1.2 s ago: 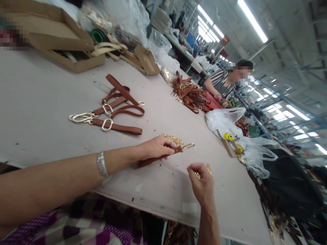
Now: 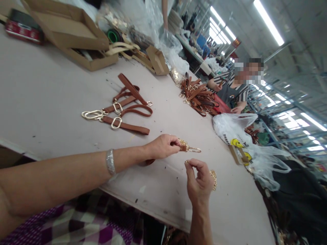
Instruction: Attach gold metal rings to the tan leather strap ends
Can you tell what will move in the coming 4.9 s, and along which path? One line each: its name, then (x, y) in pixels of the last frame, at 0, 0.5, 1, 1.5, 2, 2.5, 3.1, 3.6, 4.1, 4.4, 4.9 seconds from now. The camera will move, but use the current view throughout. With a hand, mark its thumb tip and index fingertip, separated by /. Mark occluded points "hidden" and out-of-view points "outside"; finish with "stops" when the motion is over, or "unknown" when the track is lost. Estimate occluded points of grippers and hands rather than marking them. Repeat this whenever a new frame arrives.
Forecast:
tan leather strap with gold ring: (174, 149) (178, 149) (181, 150) hidden hidden hidden hidden hidden hidden hidden hidden
tan leather strap with gold ring: (134, 90) (134, 90) (134, 90) (134, 90) (120, 91) (123, 128) (149, 141) (161, 165) (165, 176) (165, 178) (165, 174)
left hand: (180, 149)/(181, 151) (179, 150)/(183, 152) (181, 153)/(186, 155) (157, 114)/(161, 113) (145, 99)/(143, 101) (146, 121)/(148, 120) (156, 148)/(161, 145) (163, 173)/(172, 170) (167, 189)/(177, 187) (172, 192)/(178, 189) (172, 184)/(177, 175)
right hand: (190, 164)/(190, 163) (185, 156)/(183, 155) (186, 155)/(192, 157) unknown

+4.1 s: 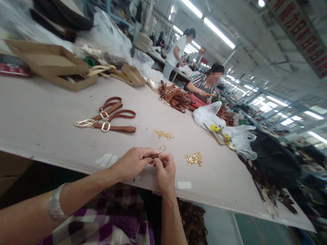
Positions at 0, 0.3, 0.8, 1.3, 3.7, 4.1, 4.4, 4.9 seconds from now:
tan leather strap with gold ring: (152, 157) (154, 158) (155, 154) (146, 150) hidden hidden hidden hidden
tan leather strap with gold ring: (121, 114) (121, 114) (121, 114) (121, 114) (119, 113) (118, 106) (121, 139) (130, 147)
left hand: (153, 161)/(162, 159) (157, 162)/(163, 162) (157, 158)/(162, 154) (144, 153)/(149, 154) (113, 120)/(111, 120) (127, 109)/(127, 110) (134, 126)/(138, 128) (138, 139)/(143, 137)
right hand: (156, 159)/(157, 159) (159, 160)/(162, 158) (170, 156)/(172, 153) (187, 156)/(183, 154) unknown

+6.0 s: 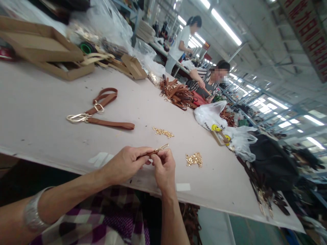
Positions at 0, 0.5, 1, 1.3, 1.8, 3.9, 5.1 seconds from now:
tan leather strap with gold ring: (148, 154) (135, 159) (135, 170) (137, 166) (139, 160) hidden hidden
tan leather strap with gold ring: (110, 124) (110, 124) (110, 124) (110, 124) (110, 124) (117, 148) (135, 163)
left hand: (150, 158)/(159, 154) (148, 149)/(152, 149) (149, 161)/(151, 161) (149, 159)/(150, 161) (144, 158)/(150, 158) (126, 144)/(119, 145) (131, 172)/(149, 158)
right hand: (153, 154)/(156, 157) (190, 166)/(187, 162) (187, 164)/(185, 161) (157, 164)/(159, 160) (153, 162)/(148, 161) (151, 138)/(149, 135) (143, 163)/(143, 162)

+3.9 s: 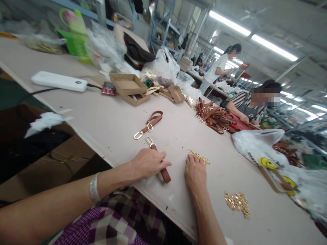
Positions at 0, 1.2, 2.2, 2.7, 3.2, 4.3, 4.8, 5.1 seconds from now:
tan leather strap with gold ring: (160, 165) (176, 187) (171, 192) (177, 190) (177, 187) (189, 190) hidden hidden
tan leather strap with gold ring: (153, 120) (153, 120) (153, 120) (153, 120) (153, 120) (153, 120) (149, 116) (146, 113)
left hand: (169, 163)/(162, 163) (173, 197)/(189, 186) (186, 184)/(187, 189) (191, 184)/(190, 185) (190, 183)/(189, 184) (188, 195)/(193, 196) unknown
right hand: (188, 160)/(186, 156) (183, 190)/(183, 188) (224, 194)/(226, 188) (230, 190)/(225, 184) (206, 188)/(209, 185) (194, 194)/(201, 189) unknown

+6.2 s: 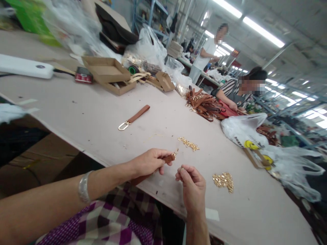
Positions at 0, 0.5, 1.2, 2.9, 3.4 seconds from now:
tan leather strap with gold ring: (159, 163) (172, 177) (173, 176) (164, 171) (154, 179)
left hand: (167, 166)/(177, 162) (179, 178)/(187, 176) (178, 181)/(182, 181) (174, 171)/(174, 174) (166, 172)/(168, 168)
right hand: (182, 169)/(181, 168) (182, 180)/(180, 177) (180, 181)/(179, 179) (216, 175)/(212, 170) (216, 173)/(211, 171)

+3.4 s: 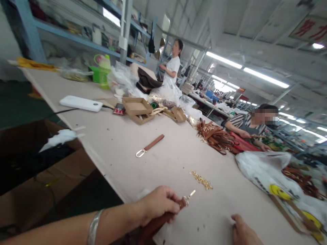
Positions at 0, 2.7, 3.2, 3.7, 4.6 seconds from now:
tan leather strap with gold ring: (153, 144) (155, 144) (157, 162) (159, 179) (173, 211)
left hand: (179, 211)/(180, 206) (166, 161)/(167, 157) (167, 201)/(168, 182) (157, 189)/(159, 187) (178, 224)/(187, 226)
right hand: (237, 225)/(231, 220) (192, 190)/(192, 184) unknown

